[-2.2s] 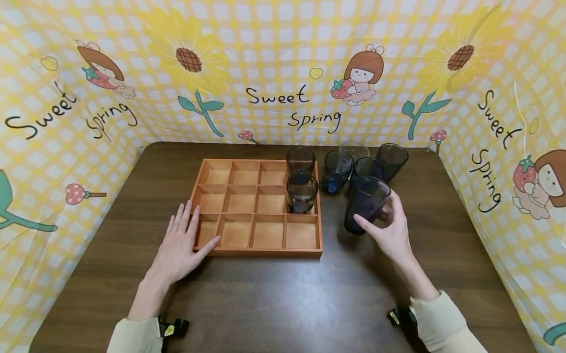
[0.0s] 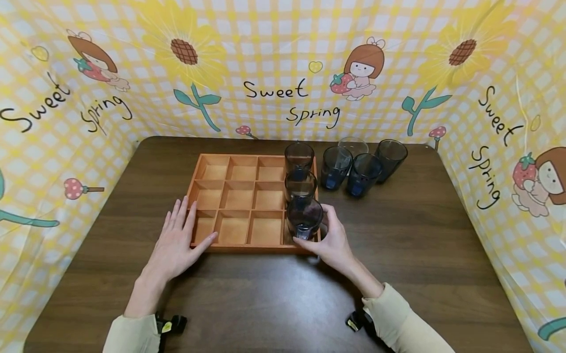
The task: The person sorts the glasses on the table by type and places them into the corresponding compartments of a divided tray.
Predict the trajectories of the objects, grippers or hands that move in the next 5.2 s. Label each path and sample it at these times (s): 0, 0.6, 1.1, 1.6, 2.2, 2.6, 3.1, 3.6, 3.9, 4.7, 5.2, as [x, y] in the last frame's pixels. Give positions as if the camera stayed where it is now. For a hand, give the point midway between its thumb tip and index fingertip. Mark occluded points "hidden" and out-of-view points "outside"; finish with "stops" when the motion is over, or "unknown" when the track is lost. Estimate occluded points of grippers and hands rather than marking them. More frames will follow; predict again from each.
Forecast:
right hand: [294, 222] [294, 222] [294, 222] [297, 222] [324, 213] [344, 207] [376, 187] [383, 171] [378, 165] [373, 165] [374, 167]

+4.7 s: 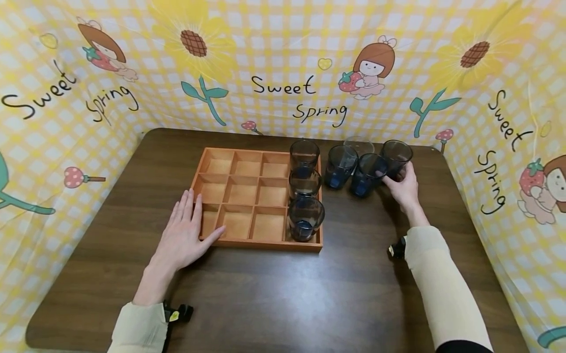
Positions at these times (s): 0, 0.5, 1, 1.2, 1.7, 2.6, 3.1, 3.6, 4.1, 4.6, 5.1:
dark tinted glass: [394, 160] [399, 162] [398, 162] [398, 162] [399, 161] [402, 162] [409, 160] [417, 160] [402, 162] [361, 151] [319, 139]
right hand: [378, 166] [379, 168] [379, 169] [380, 169] [381, 169] [389, 162] [396, 157] [403, 159] [389, 159] [349, 147] [311, 138]

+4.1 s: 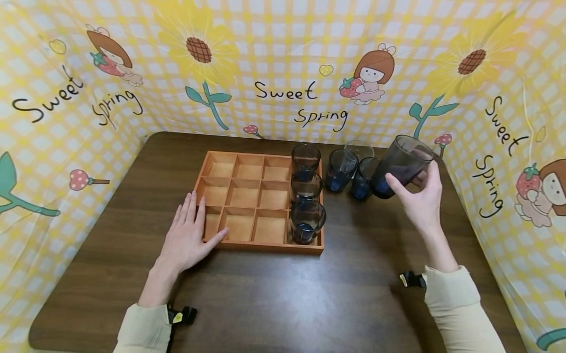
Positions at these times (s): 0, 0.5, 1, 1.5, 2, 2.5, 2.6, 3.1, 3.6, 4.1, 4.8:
dark tinted glass: [402, 166] [361, 155] [321, 143] [296, 139] [280, 149] [277, 156] stops
right hand: [389, 163] [350, 151] [312, 142] [287, 136] [270, 144] [268, 152] [268, 152] [269, 154] [267, 155] [266, 152] [268, 142]

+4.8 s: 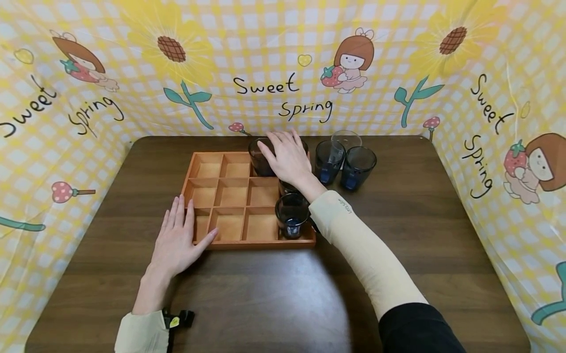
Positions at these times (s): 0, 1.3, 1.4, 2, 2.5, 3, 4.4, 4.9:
dark tinted glass: [357, 169] [357, 169] [357, 169] [357, 169] [357, 169] [352, 168] [341, 162] [325, 161]
right hand: [252, 139] [310, 143] [317, 144] [348, 149] [356, 159] [348, 165] [350, 156] [337, 153]

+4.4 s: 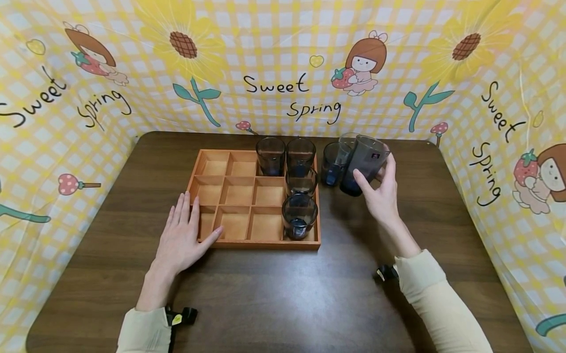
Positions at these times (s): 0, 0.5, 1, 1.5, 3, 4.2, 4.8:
dark tinted glass: [364, 166] [352, 163] [332, 158] [308, 157] [272, 161] [269, 178] [269, 181]
right hand: [358, 159] [346, 155] [325, 149] [301, 147] [261, 152] [258, 174] [257, 176]

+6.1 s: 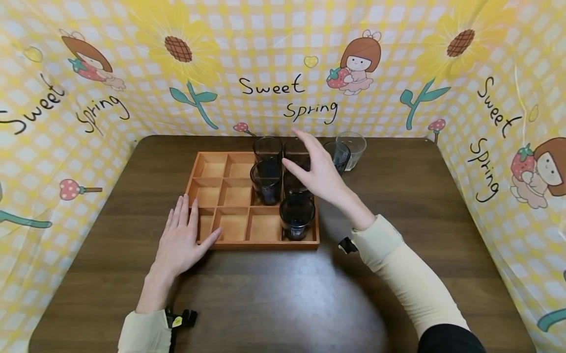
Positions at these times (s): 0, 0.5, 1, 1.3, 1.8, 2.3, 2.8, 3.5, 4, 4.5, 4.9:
dark tinted glass: [337, 158] [337, 158] [337, 158] [337, 158] [337, 158] [333, 163] [333, 163] [339, 164] [342, 155] [325, 161] [292, 171]
right hand: [278, 145] [315, 143] [342, 151] [339, 158] [327, 159] [322, 157] [324, 155] [333, 152] [336, 142] [318, 144] [283, 155]

